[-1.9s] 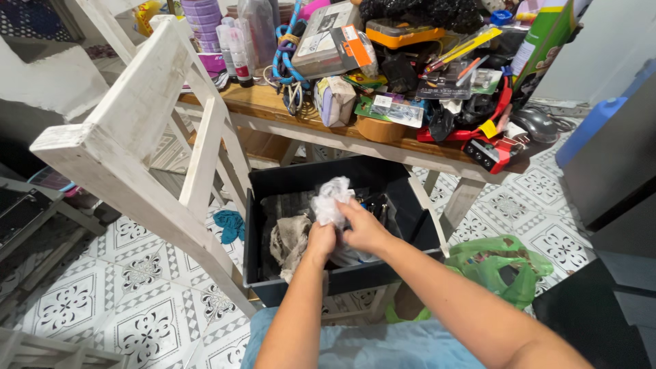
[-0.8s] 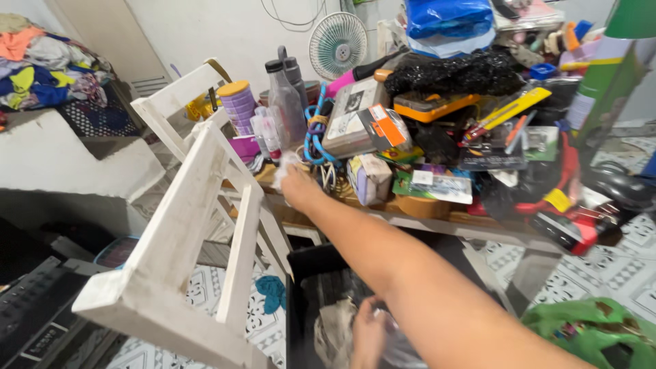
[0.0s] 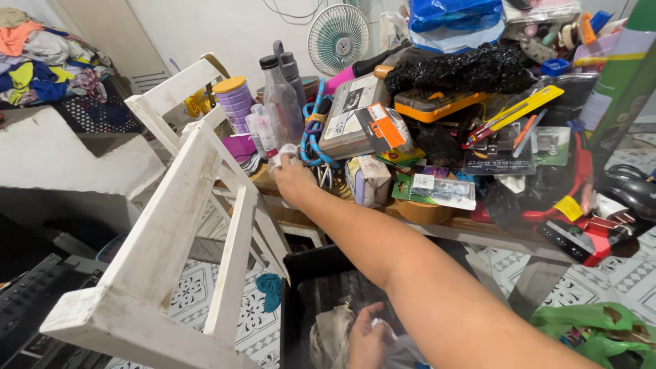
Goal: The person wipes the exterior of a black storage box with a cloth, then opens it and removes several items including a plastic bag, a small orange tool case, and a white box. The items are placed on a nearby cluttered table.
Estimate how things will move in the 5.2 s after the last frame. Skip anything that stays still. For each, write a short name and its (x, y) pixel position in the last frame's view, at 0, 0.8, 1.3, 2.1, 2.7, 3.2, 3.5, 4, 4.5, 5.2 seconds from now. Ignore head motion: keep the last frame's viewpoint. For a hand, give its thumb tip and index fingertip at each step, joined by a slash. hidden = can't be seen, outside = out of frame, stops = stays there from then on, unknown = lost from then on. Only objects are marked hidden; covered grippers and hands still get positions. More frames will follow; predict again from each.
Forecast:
crumpled white plastic bag: (284, 157) (297, 204) stops
translucent plastic bag with blue and white items: (400, 348) outside outside (351, 310) (349, 311) (358, 308) (360, 309) (361, 313) (372, 323) (376, 338)
clear compartment box of colored connectors: hidden (414, 329) (416, 331) (419, 332) (419, 327) (427, 308) (430, 313) (433, 312) (430, 311) (420, 319)
left hand: (384, 326)/(382, 306) (410, 360)/(421, 358) (387, 317)/(393, 315) (306, 282)/(309, 267) (314, 314)/(317, 300) (327, 308)/(331, 296) (328, 307)/(332, 296) (333, 308)/(336, 299) (367, 317)/(368, 303) (383, 328)/(383, 318)
right hand: (285, 181)/(279, 169) (417, 297)/(413, 296) (442, 312)/(438, 311) (440, 328)/(424, 300) (426, 312)/(423, 293) (453, 304)/(449, 286) (455, 312)/(453, 293) (458, 314)/(453, 293) (458, 318)/(452, 290) (449, 320)/(441, 296)

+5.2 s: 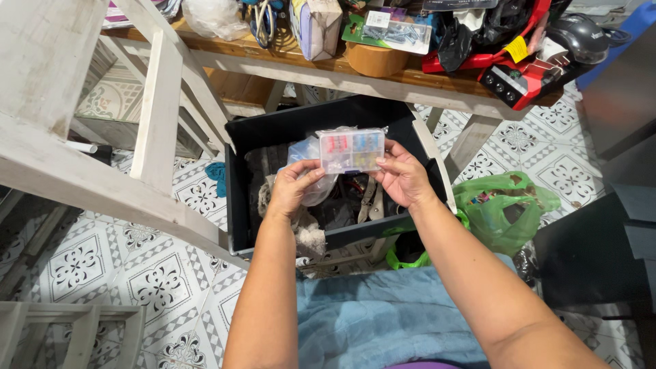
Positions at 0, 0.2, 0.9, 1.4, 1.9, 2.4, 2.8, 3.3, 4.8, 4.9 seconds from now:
translucent plastic bag with blue and white items: (311, 169) (311, 170) (311, 174) (309, 174) (308, 176) (311, 174) (312, 175) (314, 173) (318, 151) (319, 149)
clear compartment box of colored connectors: (353, 150) (351, 150) (345, 149) (343, 159) (344, 163) (351, 155) (352, 156) (354, 156) outside outside
left hand: (320, 171)/(322, 165) (320, 172)/(321, 165) (315, 166)/(319, 166) (307, 165)/(313, 166) (304, 158)/(312, 176) (319, 171)/(323, 169) (320, 171)/(322, 168) (321, 173)/(323, 165) (308, 154)/(315, 147) (308, 156)/(314, 148)
right hand: (380, 159)/(376, 140) (381, 159)/(376, 139) (378, 154)/(370, 142) (366, 168)/(384, 121) (360, 165)/(355, 159) (383, 153)/(363, 148) (385, 155)/(365, 145) (387, 158)/(369, 144) outside outside

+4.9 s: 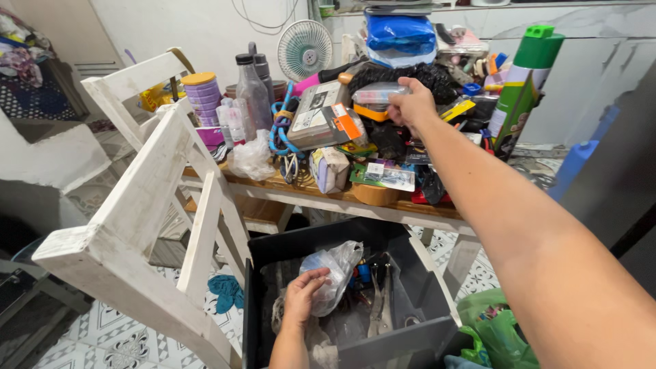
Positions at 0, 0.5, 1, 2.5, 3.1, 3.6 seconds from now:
translucent plastic bag with blue and white items: (331, 273) (327, 274) (321, 277) (323, 281) (335, 287) (342, 292)
clear compartment box of colored connectors: (378, 94) (375, 98) hidden hidden (405, 116) hidden
metal locking pliers: (380, 304) (380, 304) (380, 304) (389, 305) (478, 333) (508, 351)
left hand: (321, 279)/(327, 271) (319, 278)/(322, 270) (302, 285)/(295, 265) (304, 287)/(300, 271) (388, 306)/(364, 276) (391, 313)/(386, 306)
right hand: (391, 98)/(399, 82) (391, 97)/(405, 72) (380, 278)/(379, 283) (368, 293)/(375, 285) (394, 285)/(396, 244) (423, 281)/(453, 235)

